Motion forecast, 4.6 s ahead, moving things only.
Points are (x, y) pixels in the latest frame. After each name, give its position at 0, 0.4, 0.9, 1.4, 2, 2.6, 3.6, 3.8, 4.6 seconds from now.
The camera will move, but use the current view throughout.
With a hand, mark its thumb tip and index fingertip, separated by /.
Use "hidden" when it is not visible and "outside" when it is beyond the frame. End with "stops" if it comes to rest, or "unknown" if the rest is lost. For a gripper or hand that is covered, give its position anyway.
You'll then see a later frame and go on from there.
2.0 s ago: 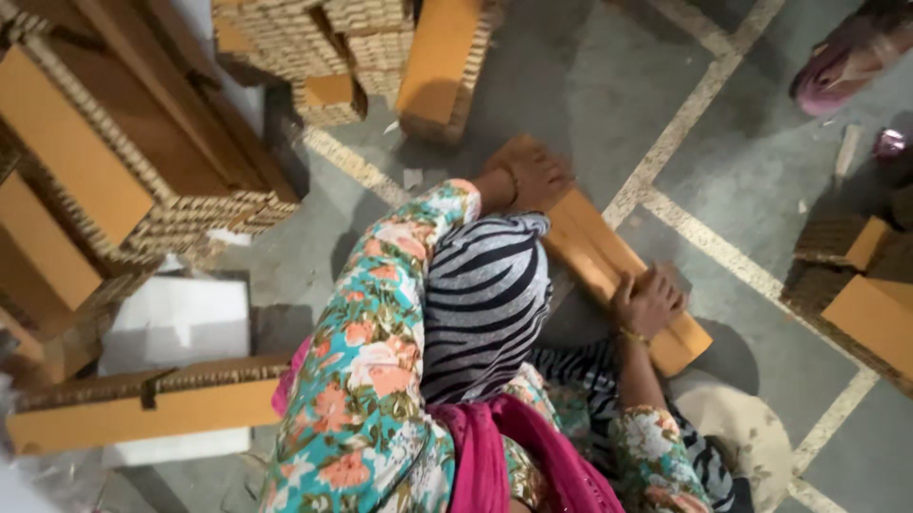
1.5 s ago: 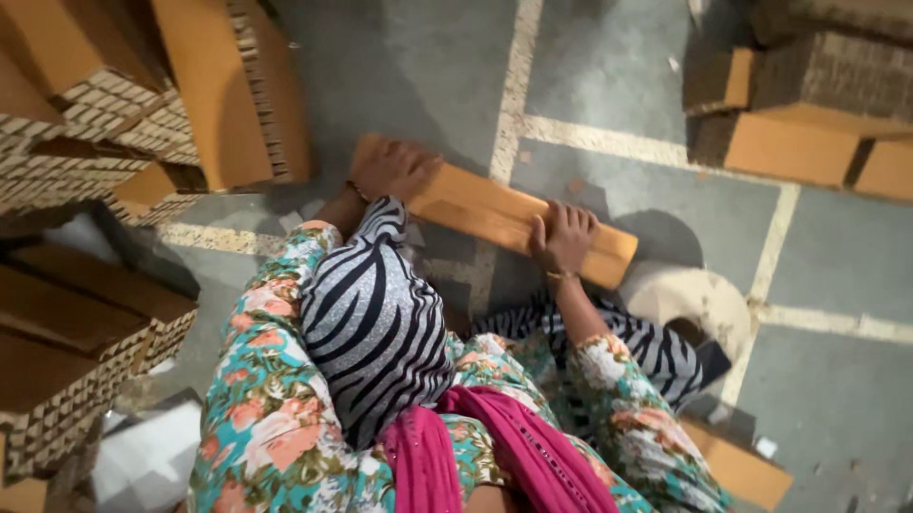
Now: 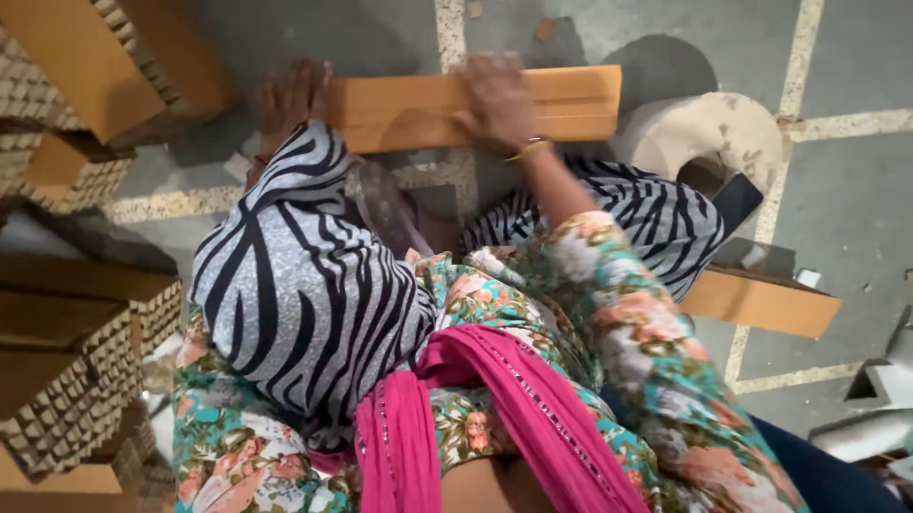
left hand: (328, 117)/(317, 71) (330, 136)/(323, 87) (328, 117)/(324, 80) (328, 119)/(304, 78) (359, 163)/(331, 92) (348, 126)/(353, 81) (376, 132)/(371, 76) (381, 136)/(374, 81) (344, 111)/(309, 67)
right hand: (459, 113)/(467, 64) (560, 98)/(576, 67) (557, 98)/(573, 71) (395, 111)/(414, 58) (387, 110)/(402, 65) (521, 100)/(536, 63) (373, 111)/(390, 65) (374, 117)/(390, 72) (556, 98)/(574, 60)

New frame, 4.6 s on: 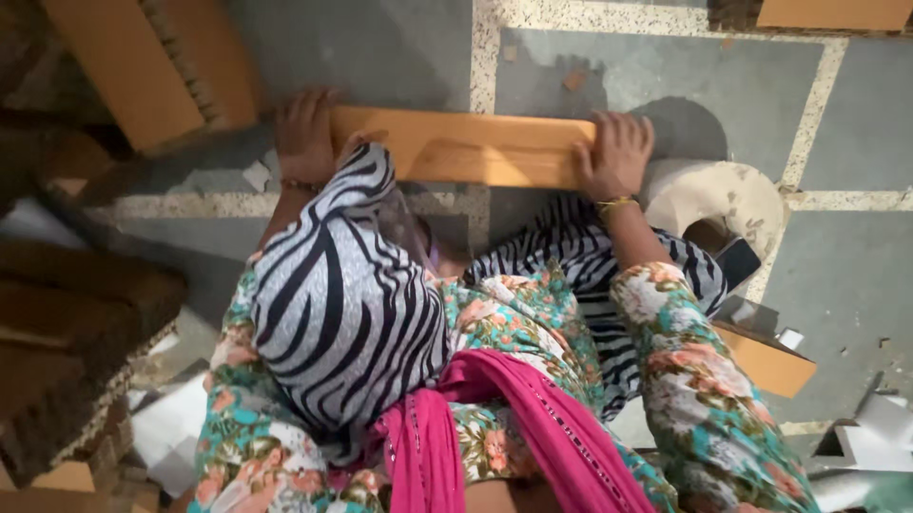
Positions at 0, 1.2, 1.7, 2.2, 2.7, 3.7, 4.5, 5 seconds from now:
long stack of orange honeycomb cardboard strips: (464, 148) (484, 154) (485, 145) (485, 152) (480, 143) (473, 144) (477, 150) (471, 140)
left hand: (359, 136)/(329, 91) (369, 132)/(349, 92) (372, 141)/(366, 113) (330, 112)/(327, 108) (336, 111)/(336, 111) (354, 102)/(347, 87) (332, 120)/(330, 110) (451, 126)/(427, 95)
right hand: (567, 146)/(588, 112) (416, 154)/(432, 114) (430, 137)/(436, 104) (549, 134)/(555, 124) (611, 123)/(619, 112) (635, 120)/(649, 109) (640, 124)/(641, 126) (500, 128)/(508, 107)

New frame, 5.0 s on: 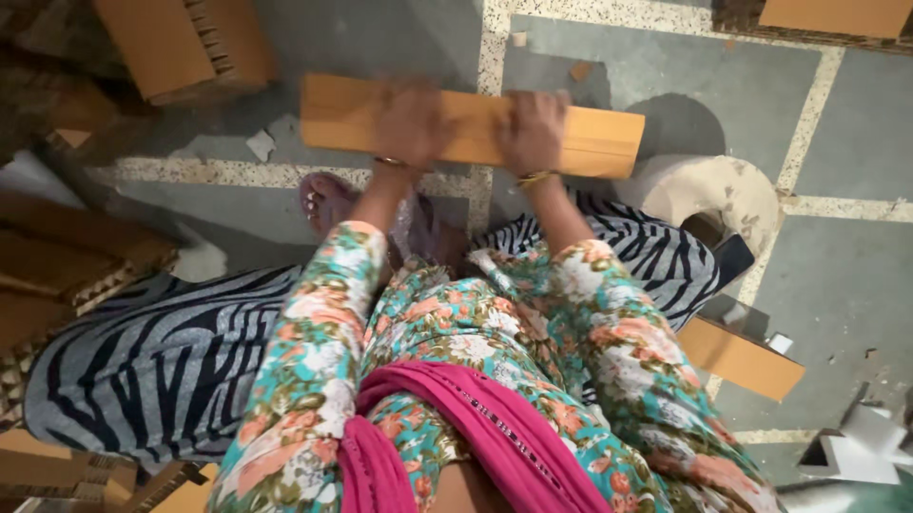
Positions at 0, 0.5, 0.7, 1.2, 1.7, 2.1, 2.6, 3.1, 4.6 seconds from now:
long stack of orange honeycomb cardboard strips: (471, 127) (477, 117) (475, 115) (490, 128) (492, 146) (487, 131) (493, 120) (496, 128) (557, 78)
left hand: (451, 112)/(429, 79) (487, 105)/(476, 83) (485, 95)/(474, 77) (364, 92)/(353, 74) (366, 110)/(367, 94) (452, 117)/(429, 99) (505, 99)/(496, 79) (489, 110)/(483, 89) (558, 116)/(532, 30)
right hand: (500, 116)/(509, 96) (485, 99)/(490, 87) (483, 93)/(485, 78) (635, 117)/(638, 114) (631, 130)/(631, 126) (529, 118)/(545, 100) (499, 98)/(504, 90) (502, 112)/(508, 91) (672, 132)/(687, 122)

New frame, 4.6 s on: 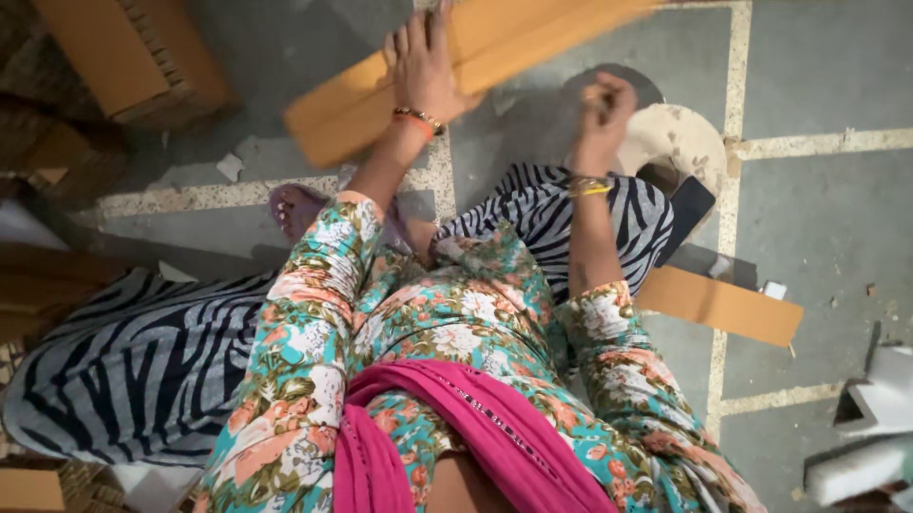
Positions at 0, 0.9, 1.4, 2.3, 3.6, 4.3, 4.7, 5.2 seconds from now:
long stack of orange honeycomb cardboard strips: (471, 50) (396, 108) (383, 113) (365, 112) (366, 129) (368, 118) (381, 135) (382, 133)
left hand: (480, 88)/(436, 4) (363, 132)/(335, 92) (291, 152)/(268, 71) (323, 154)/(305, 67) (268, 167)/(240, 71) (261, 165)/(241, 72) (390, 144)/(383, 96) (391, 145)/(383, 96)
right hand: (589, 91)/(603, 80) (483, 171)/(477, 92) (467, 155)/(472, 75) (389, 155)/(387, 70) (477, 176)/(484, 93) (474, 167)/(477, 82) (395, 170)/(397, 100) (396, 151)/(395, 93)

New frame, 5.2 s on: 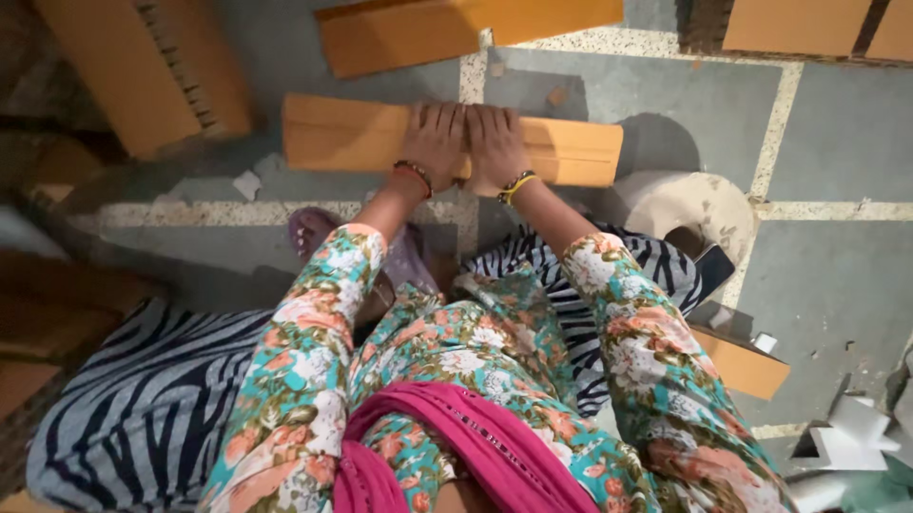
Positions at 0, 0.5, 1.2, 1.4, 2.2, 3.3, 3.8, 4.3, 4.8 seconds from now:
long stack of orange honeycomb cardboard strips: (452, 141) (454, 134) (463, 122) (460, 147) (444, 140) (453, 141) stops
left hand: (460, 153)/(459, 105) (305, 164)/(340, 83) (323, 154)/(350, 79) (341, 124)/(330, 89) (306, 91)/(287, 80) (294, 87)/(295, 88) (275, 79)/(291, 94) stops
right hand: (461, 159)/(471, 103) (597, 187)/(585, 110) (601, 178)/(597, 101) (583, 174)/(594, 120) (594, 112)/(605, 119) (635, 105)/(608, 123) stops

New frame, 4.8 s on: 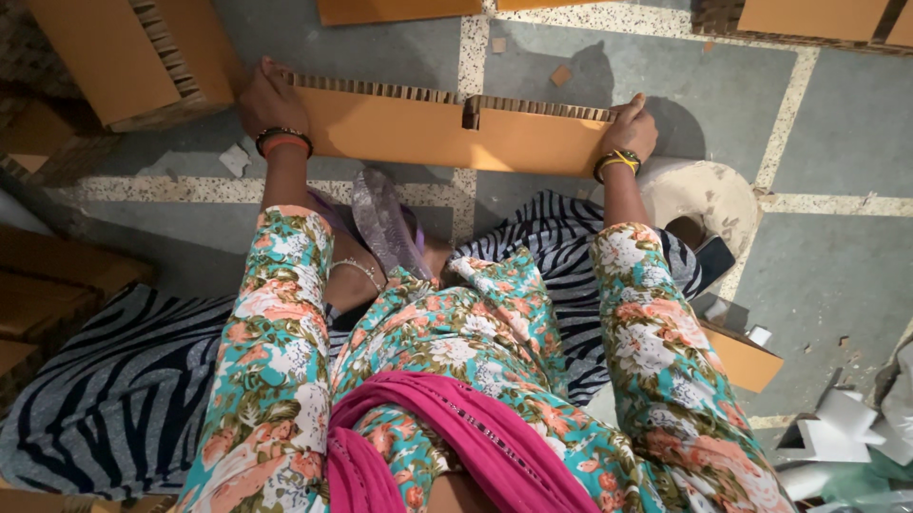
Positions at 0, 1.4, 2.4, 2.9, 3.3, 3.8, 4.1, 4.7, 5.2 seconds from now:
left hand: (266, 60)/(285, 71) (473, 69)/(459, 64) (339, 41)/(324, 39) (446, 76)/(428, 63) (297, 63)/(268, 44) (439, 71)/(425, 44) (281, 55)/(263, 36) (464, 64)/(455, 43) (307, 42)/(288, 31)
right hand: (642, 93)/(613, 112) (483, 65)/(487, 67) (573, 89)/(583, 84) (508, 66)/(514, 56) (605, 87)/(607, 81) (458, 62)/(468, 43) (604, 72)/(611, 66) (477, 56)/(488, 40) (621, 87)/(623, 80)

